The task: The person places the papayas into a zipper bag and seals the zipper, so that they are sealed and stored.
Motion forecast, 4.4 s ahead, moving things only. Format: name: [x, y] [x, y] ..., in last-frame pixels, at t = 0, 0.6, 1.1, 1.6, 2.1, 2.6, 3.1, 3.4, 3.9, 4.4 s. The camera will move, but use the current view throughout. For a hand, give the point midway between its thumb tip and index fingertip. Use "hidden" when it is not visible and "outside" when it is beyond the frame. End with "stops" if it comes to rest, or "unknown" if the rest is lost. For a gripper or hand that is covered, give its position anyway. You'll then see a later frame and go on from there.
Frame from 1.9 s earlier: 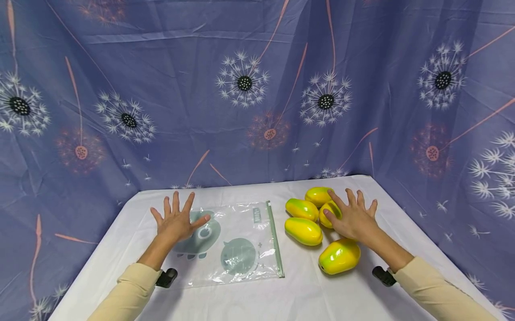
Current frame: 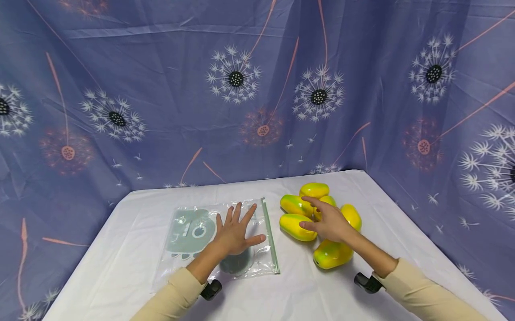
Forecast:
clear zipper bag with green cartoon print: [217, 242] [217, 242] [217, 242] [217, 242] [217, 242] [216, 241] [214, 240] [211, 238] [207, 236] [206, 235]
yellow-green papaya: [298, 227] [298, 227] [298, 227] [298, 226] [298, 226] [298, 226] [294, 222] [286, 219] [277, 217] [270, 216]
right hand: [303, 212] [302, 224] [302, 227] [303, 227] [303, 227] [302, 227] [297, 222] [289, 218] [281, 214] [275, 214]

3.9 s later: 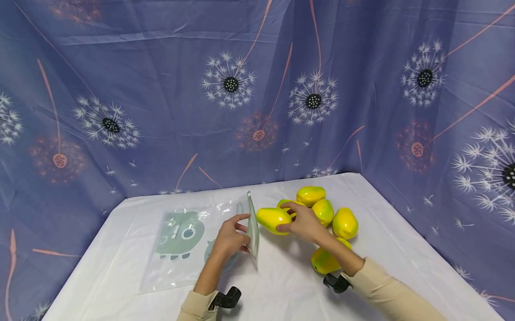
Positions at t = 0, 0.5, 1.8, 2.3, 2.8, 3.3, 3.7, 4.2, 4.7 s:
yellow-green papaya: [274, 221] [267, 220] [260, 219] [258, 223] [256, 226] [252, 229] [251, 229] [248, 230] [246, 231]
right hand: [278, 219] [271, 218] [263, 217] [263, 220] [261, 222] [258, 225] [257, 225] [257, 228] [254, 229]

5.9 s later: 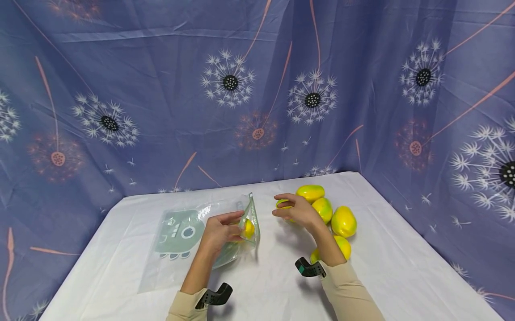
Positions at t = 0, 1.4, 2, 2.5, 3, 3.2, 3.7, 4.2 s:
yellow-green papaya: [332, 253] [332, 253] [332, 253] [332, 253] [329, 254] [329, 254] [327, 253] [317, 241]
right hand: [274, 207] [312, 224] [333, 236] [338, 243] [337, 244] [337, 246] [335, 246] [324, 236]

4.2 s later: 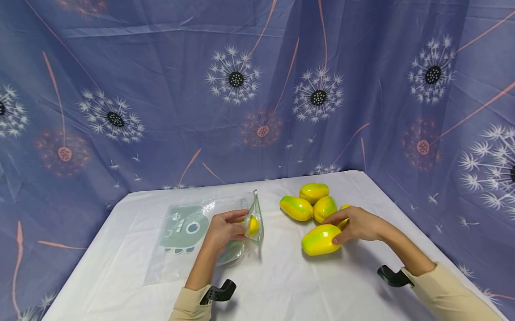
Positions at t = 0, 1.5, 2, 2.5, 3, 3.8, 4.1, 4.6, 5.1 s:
yellow-green papaya: [322, 240] [276, 212] [272, 212] [268, 215] [262, 218] [257, 223] [255, 224] stops
right hand: [329, 235] [282, 208] [277, 209] [274, 213] [267, 215] [263, 220] stops

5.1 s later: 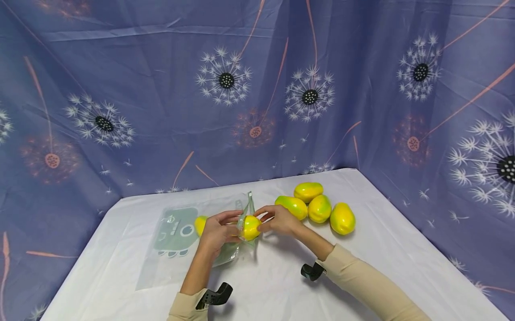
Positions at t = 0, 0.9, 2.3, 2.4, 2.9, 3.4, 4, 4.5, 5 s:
yellow-green papaya: [247, 228] [241, 231] [235, 235] stops
right hand: [255, 225] [252, 230] [270, 217] [273, 214] [287, 203] [292, 202] [291, 205] stops

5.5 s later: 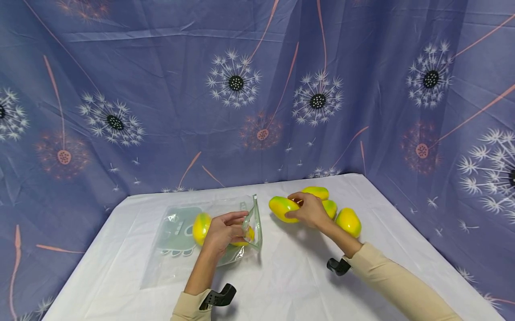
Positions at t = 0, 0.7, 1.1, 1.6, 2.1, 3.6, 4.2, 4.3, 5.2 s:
yellow-green papaya: [285, 210] [273, 221] [266, 222] [263, 223] [261, 226] [256, 223] stops
right hand: [287, 208] [275, 218] [268, 218] [263, 220] [260, 223] stops

